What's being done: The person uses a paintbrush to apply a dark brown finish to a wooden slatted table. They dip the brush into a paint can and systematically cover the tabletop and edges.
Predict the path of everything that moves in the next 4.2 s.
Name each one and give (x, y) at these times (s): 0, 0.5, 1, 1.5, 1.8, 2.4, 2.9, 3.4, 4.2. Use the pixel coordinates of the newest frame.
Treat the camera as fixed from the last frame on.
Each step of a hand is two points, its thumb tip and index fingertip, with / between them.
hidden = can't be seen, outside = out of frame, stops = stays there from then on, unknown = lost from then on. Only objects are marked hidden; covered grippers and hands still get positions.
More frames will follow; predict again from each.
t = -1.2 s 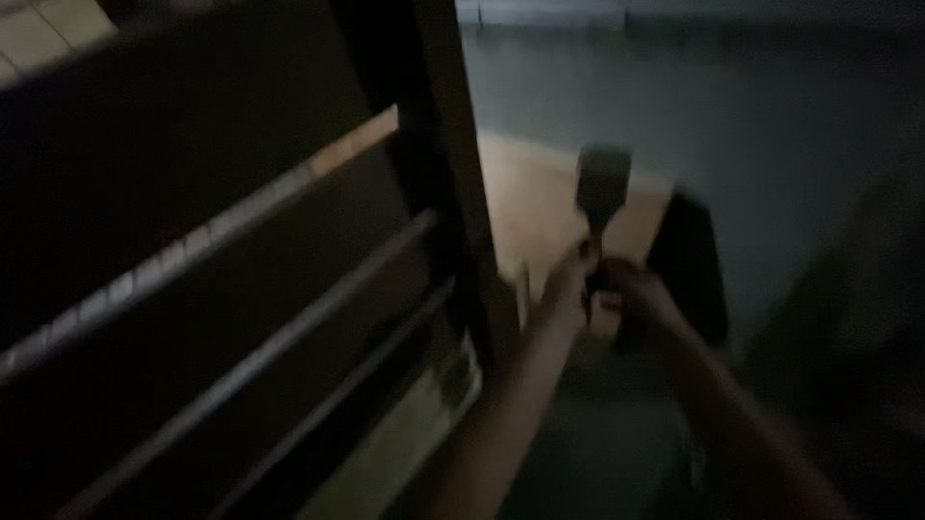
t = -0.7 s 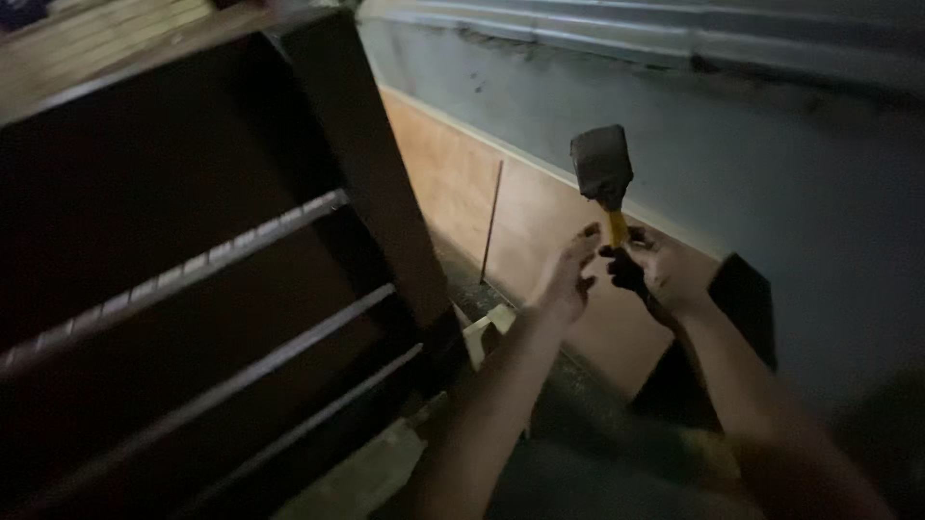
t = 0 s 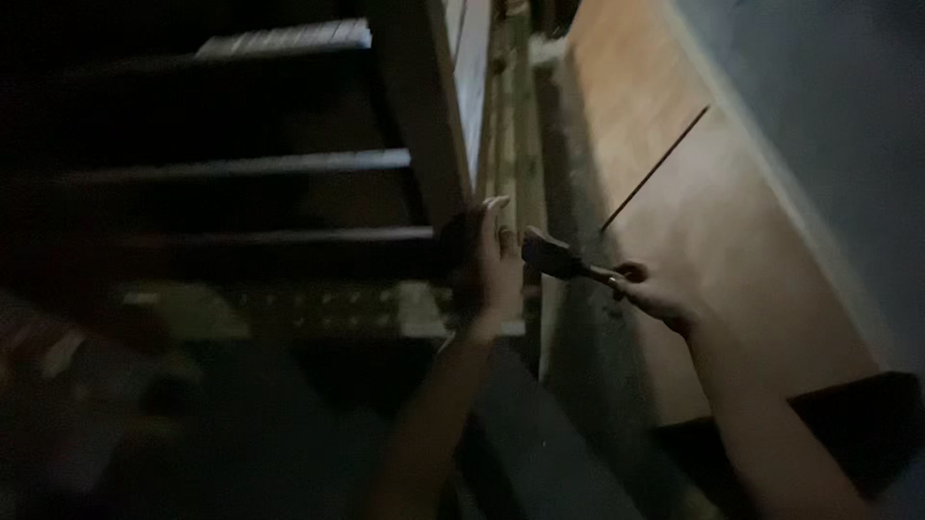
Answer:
paintbrush with yellow handle: (575, 267) (536, 291) (558, 281) (538, 349) (533, 325) (542, 157) (618, 105) (549, 79) (412, 148)
left hand: (510, 228)/(510, 197) (444, 294)/(439, 273) (444, 326)/(439, 303) (446, 351)/(445, 330) (449, 333)/(444, 311) (479, 221)/(467, 183) (540, 145)/(536, 114) (465, 88)/(452, 69) (330, 189)/(308, 183)
right hand: (611, 275)/(613, 274) (561, 296)/(563, 284) (586, 307)/(579, 284) (550, 352)/(544, 346) (554, 335)/(552, 322) (588, 177)/(575, 174) (647, 126)/(634, 125) (578, 43)/(566, 61) (403, 123)/(399, 115)

